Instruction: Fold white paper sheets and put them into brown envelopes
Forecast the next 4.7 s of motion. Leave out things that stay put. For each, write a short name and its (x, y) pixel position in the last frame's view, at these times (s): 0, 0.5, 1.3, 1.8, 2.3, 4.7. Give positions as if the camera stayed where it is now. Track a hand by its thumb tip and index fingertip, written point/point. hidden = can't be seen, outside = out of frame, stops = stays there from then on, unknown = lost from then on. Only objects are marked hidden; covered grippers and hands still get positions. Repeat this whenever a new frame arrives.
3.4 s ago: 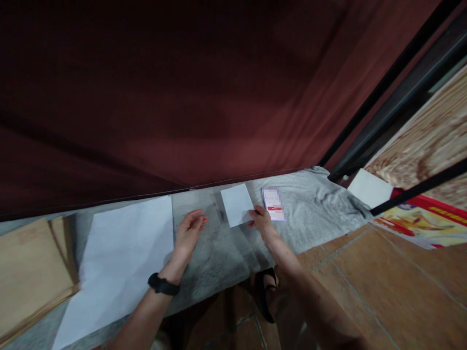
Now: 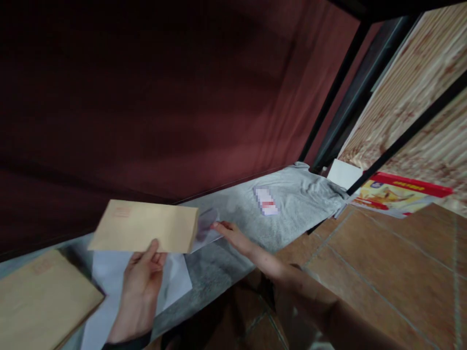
folded white paper: (205, 228) (216, 207) (216, 207) (216, 207) (231, 205) (227, 204)
brown envelope: (146, 227) (188, 224) (211, 236) (209, 235) stops
left hand: (169, 239)/(154, 255) (195, 236)/(189, 233) (217, 251)/(211, 221) (211, 249)/(211, 219) (210, 249)/(199, 219) (207, 249)/(204, 220)
right hand: (214, 224)/(211, 232) (222, 224)/(221, 229) (229, 237)/(227, 236) (230, 225)/(229, 227) (238, 217)/(234, 219) (243, 210)/(241, 208)

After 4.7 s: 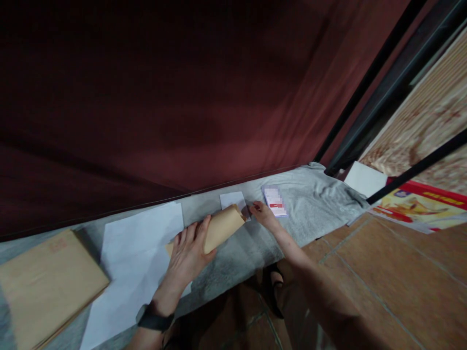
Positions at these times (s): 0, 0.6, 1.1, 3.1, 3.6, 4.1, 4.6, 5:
folded white paper: (233, 201) (234, 204) (238, 198) (244, 209) (251, 189) (247, 196) (250, 209) (246, 217)
brown envelope: (210, 231) (201, 232) (188, 227) (193, 224) (192, 223) (192, 223) (195, 231) (196, 231)
left hand: (209, 246)/(208, 217) (201, 247)/(197, 217) (191, 239)/(184, 211) (193, 236)/(188, 209) (193, 235)/(187, 209) (195, 235)/(187, 208) (196, 244)/(194, 214) (197, 243)/(196, 214)
right hand: (249, 209)/(247, 207) (242, 214)/(244, 210) (250, 200)/(249, 200) (254, 199)/(253, 200) (258, 200)/(255, 199) (255, 200)/(252, 197) (259, 196)/(257, 196) (253, 202)/(250, 203)

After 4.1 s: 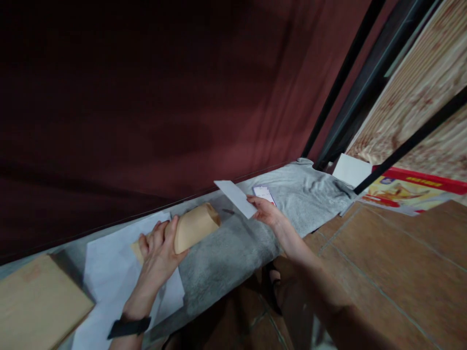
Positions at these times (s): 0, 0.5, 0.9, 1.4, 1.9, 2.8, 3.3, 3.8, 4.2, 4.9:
folded white paper: (236, 198) (240, 211) (237, 220) (236, 224) (231, 221) (227, 227) hidden hidden hidden hidden
brown envelope: (181, 232) (186, 240) (186, 239) (190, 240) (191, 238) (198, 242) (201, 241) (202, 239) (200, 237) (201, 234)
left hand: (185, 244)/(174, 218) (187, 253)/(182, 222) (188, 252)/(184, 222) (191, 252)/(188, 222) (194, 253)/(188, 222) (204, 259)/(197, 224) (205, 257)/(200, 223) (207, 256)/(200, 221) (207, 254)/(196, 220) (209, 251)/(198, 219)
right hand: (244, 202)/(241, 200) (248, 198)/(246, 197) (243, 204)/(240, 205) (239, 209)/(235, 210) (235, 211)/(236, 210) (224, 228)/(226, 229) (226, 230)/(224, 232) (220, 231)/(222, 233) (224, 227)/(223, 228) (229, 225)/(227, 218)

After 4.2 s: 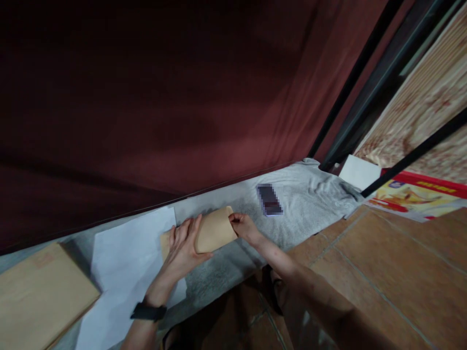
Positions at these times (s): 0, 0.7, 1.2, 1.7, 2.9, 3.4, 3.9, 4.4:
brown envelope: (203, 233) (204, 230) (206, 226) (196, 215) (204, 223) (210, 225) (208, 224) (207, 222)
left hand: (209, 250)/(199, 216) (212, 247)/(201, 215) (207, 239)/(195, 214) (197, 227)/(197, 223) (210, 231)/(209, 226) (218, 241)/(209, 235) (211, 245)/(197, 235) (223, 256)/(222, 237)
right hand: (227, 224)/(226, 225) (232, 223)/(230, 216) (231, 219)/(233, 219) (227, 225)/(231, 222) (225, 233)/(225, 233) (232, 236)/(227, 227) (226, 244)/(221, 245) (223, 240)/(218, 238)

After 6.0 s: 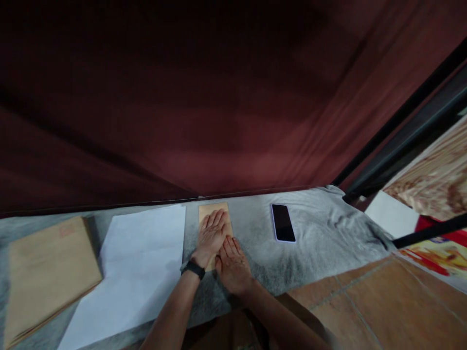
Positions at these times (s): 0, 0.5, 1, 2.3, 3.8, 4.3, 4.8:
left hand: (224, 226)/(226, 215) (216, 222)/(213, 210) (229, 261)/(232, 239) (239, 294)/(230, 258) (240, 293)/(227, 257) (214, 271)/(210, 249) (208, 259)/(204, 235)
right hand: (216, 259)/(218, 244) (216, 259)/(219, 240) (231, 256)/(224, 241) (228, 252)/(224, 236) (231, 251)/(228, 234) (230, 250)/(232, 231) (228, 249)/(230, 231)

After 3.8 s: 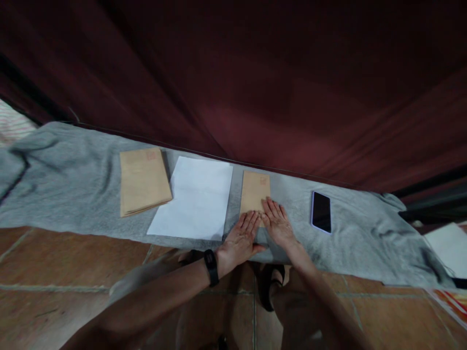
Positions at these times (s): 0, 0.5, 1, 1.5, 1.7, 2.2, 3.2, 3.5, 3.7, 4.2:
brown envelope: (255, 198) (256, 198) (257, 197) (258, 197) (260, 194) (272, 191) (294, 195) (297, 202) (297, 203) (293, 205)
left hand: (265, 250)/(260, 219) (247, 225)/(246, 208) (244, 214)/(243, 194) (254, 216)/(249, 206) (254, 213)/(251, 207) (263, 213)/(263, 208) (270, 200)/(268, 200) (253, 200)/(254, 198) (234, 199)/(231, 188) (227, 212)/(216, 196)
right hand: (263, 216)/(263, 202) (262, 214)/(267, 200) (261, 214)/(266, 200) (261, 212)/(266, 199) (263, 210)/(265, 197) (269, 216)/(263, 200) (281, 213)/(277, 212) (283, 216)/(285, 214) (279, 223)/(279, 220) (246, 223)/(243, 220)

